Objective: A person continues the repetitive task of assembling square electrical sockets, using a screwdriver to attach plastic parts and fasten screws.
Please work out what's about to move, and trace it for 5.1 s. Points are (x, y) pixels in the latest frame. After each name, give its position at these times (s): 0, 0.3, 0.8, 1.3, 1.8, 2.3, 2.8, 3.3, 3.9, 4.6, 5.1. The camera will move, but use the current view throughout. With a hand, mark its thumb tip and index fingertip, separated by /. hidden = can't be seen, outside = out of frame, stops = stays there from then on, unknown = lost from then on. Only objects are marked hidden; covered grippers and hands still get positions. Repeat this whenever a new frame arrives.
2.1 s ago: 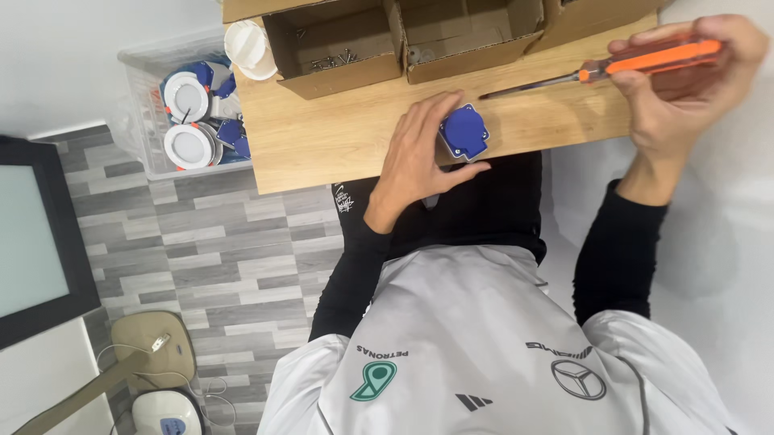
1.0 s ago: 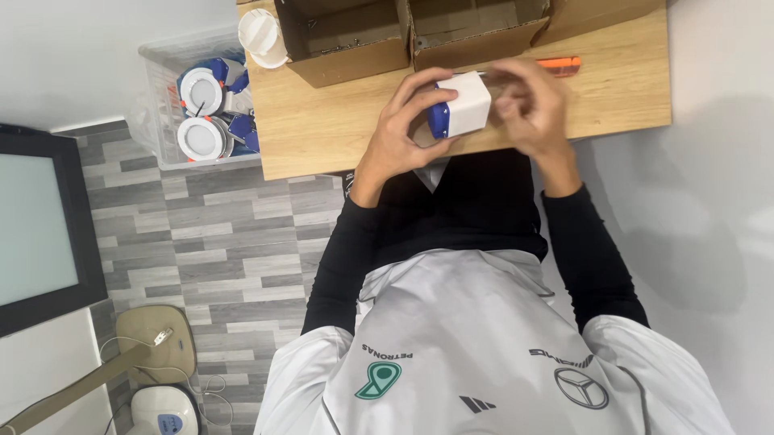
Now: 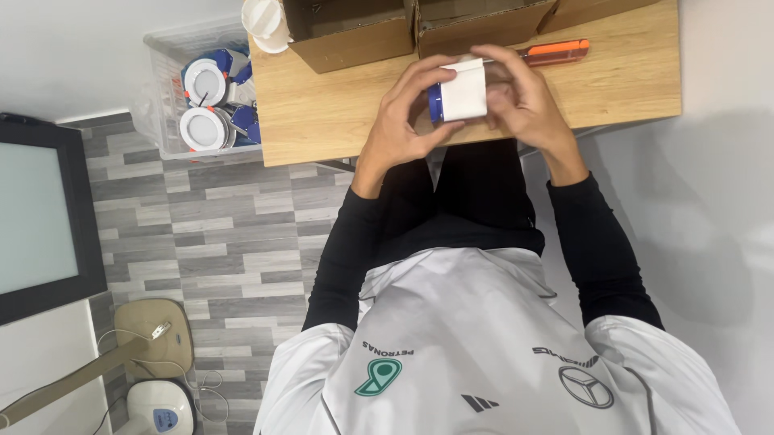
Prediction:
left hand: (462, 122)/(456, 76) (463, 126)/(443, 56) (458, 120)/(455, 81) (457, 114)/(452, 67) (459, 124)/(444, 57) (451, 117)/(449, 76) (450, 106)/(445, 63) (457, 117)/(453, 74) (455, 111)/(453, 76) (455, 115)/(454, 72) (458, 111)/(452, 65)
right hand: (484, 94)/(475, 48) (473, 115)/(477, 58) (482, 98)/(471, 48) (467, 127)/(473, 62) (477, 112)/(474, 69) (472, 93)/(469, 53) (470, 120)/(474, 78) (471, 108)/(473, 54) (481, 102)/(475, 38) (482, 90)/(471, 45) (473, 121)/(471, 58)

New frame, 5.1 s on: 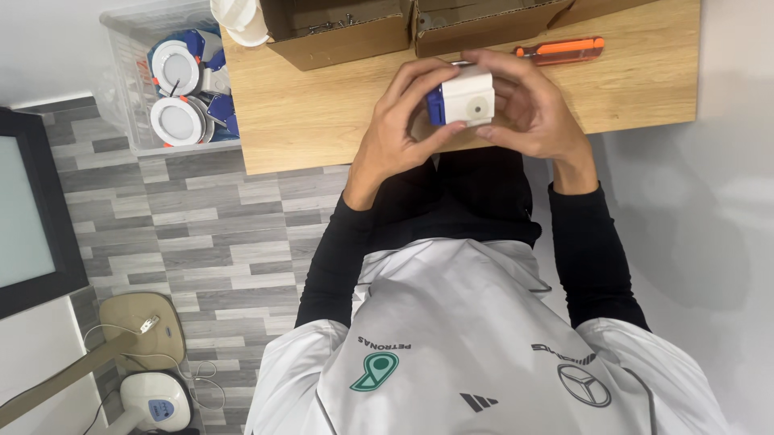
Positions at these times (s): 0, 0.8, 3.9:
right hand: (478, 133)/(478, 64) (492, 106)/(484, 44) (469, 105)/(461, 68)

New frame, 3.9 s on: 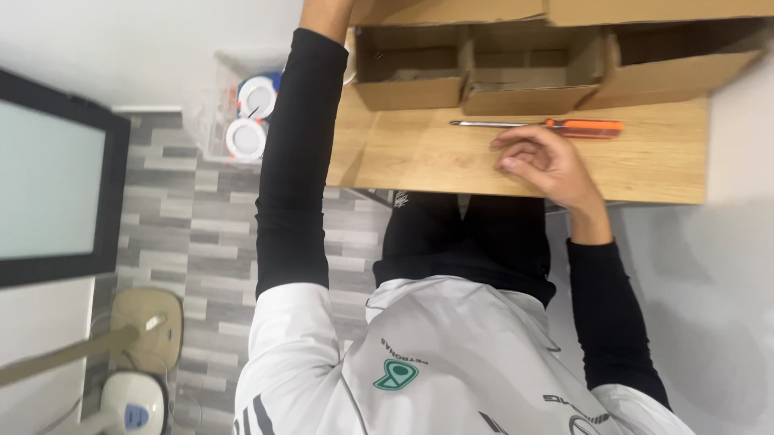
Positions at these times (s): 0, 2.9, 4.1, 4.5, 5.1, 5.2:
right hand: (504, 164)/(501, 133) (738, 108)/(748, 114) unknown

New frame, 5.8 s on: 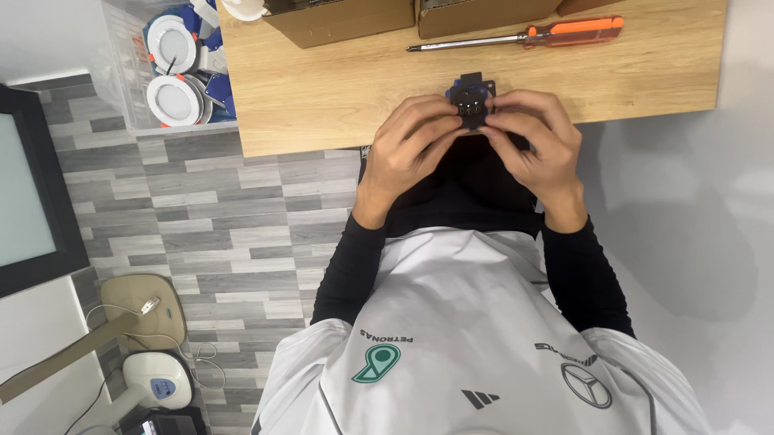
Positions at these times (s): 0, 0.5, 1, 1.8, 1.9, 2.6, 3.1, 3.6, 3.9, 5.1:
blue socket cover with black terminal block: (470, 103) (468, 101) (466, 102) (469, 106) (470, 106) (469, 109) (467, 106) (470, 105) (473, 100) (470, 77)
left hand: (462, 121)/(465, 117) (457, 114)/(462, 113) (457, 114)/(462, 113) (458, 123)/(453, 121) (454, 123)/(452, 125) (454, 134)/(452, 102) (465, 133)/(468, 74) (462, 129)/(465, 76) (462, 112)/(455, 89) (463, 92)/(446, 88)
right hand: (485, 119)/(488, 113) (479, 113)/(482, 111) (478, 114)/(481, 112) (479, 119)/(487, 119) (481, 122)/(486, 122) (506, 110)/(505, 108) (491, 84)/(491, 84) (488, 88)/(494, 86) (490, 88)/(496, 88) unknown

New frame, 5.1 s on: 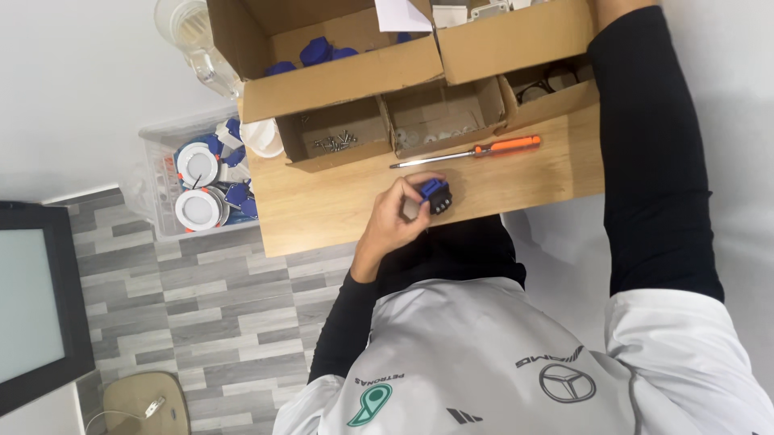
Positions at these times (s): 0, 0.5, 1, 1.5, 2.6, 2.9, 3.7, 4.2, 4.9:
blue socket cover with black terminal block: (435, 196) (420, 192) (395, 206) (418, 209) (436, 196) stops
white square socket housing: hidden hidden (483, 200) (441, 205) (447, 197) (447, 195) (438, 185) (429, 186) (436, 190)
left hand: (432, 204)/(419, 203) (408, 194)/(405, 191) (401, 219)/(379, 188) (434, 229)/(414, 198) (449, 213)/(443, 190) (447, 211)/(442, 193) (440, 210)/(435, 194) (443, 214)/(436, 189) (453, 218)/(440, 191)

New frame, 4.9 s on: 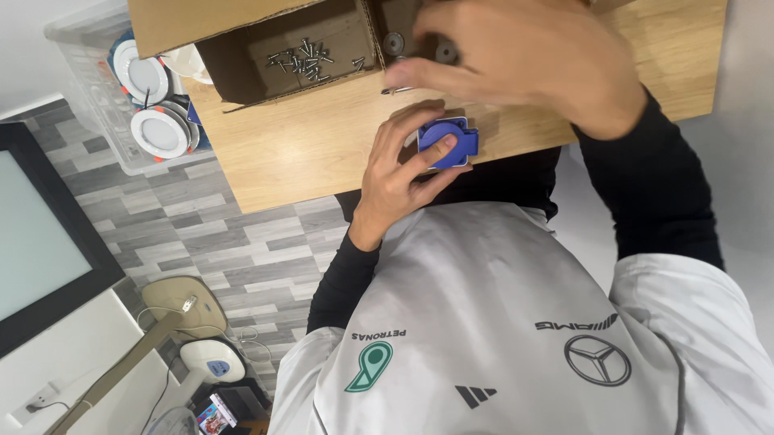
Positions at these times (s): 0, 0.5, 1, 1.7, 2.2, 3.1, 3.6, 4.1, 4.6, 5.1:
orange-handled screwdriver: (394, 91) (394, 91) (394, 91) (394, 91) (394, 91) (394, 91) (522, 63) (537, 88) (605, 74) (509, 65)
blue socket cover with black terminal block: (447, 144) (444, 146) (433, 141) (435, 157) (435, 170) (433, 172) (437, 166) (438, 154) stops
small white rubber grommet: hidden (523, 121) (488, 129) (471, 137) hidden hidden hidden hidden hidden hidden
left hand: (469, 167)/(453, 138) (466, 168)/(450, 140) (460, 164)/(439, 131) (461, 169)/(446, 156) (449, 173)/(442, 177) (451, 177)/(441, 177) (466, 184)/(437, 168) (465, 176)/(439, 149) (466, 174)/(441, 146) (466, 173)/(445, 140)
right hand: (387, 78)/(443, 67) (514, 132)/(516, 113) (485, 137)/(492, 115) (473, 136)/(470, 130) (475, 135)/(467, 136) (473, 150)/(472, 142) (537, 81)/(574, 36) (576, 95)/(602, 79) (731, 102)/(652, 62) (612, 102)/(580, 15)

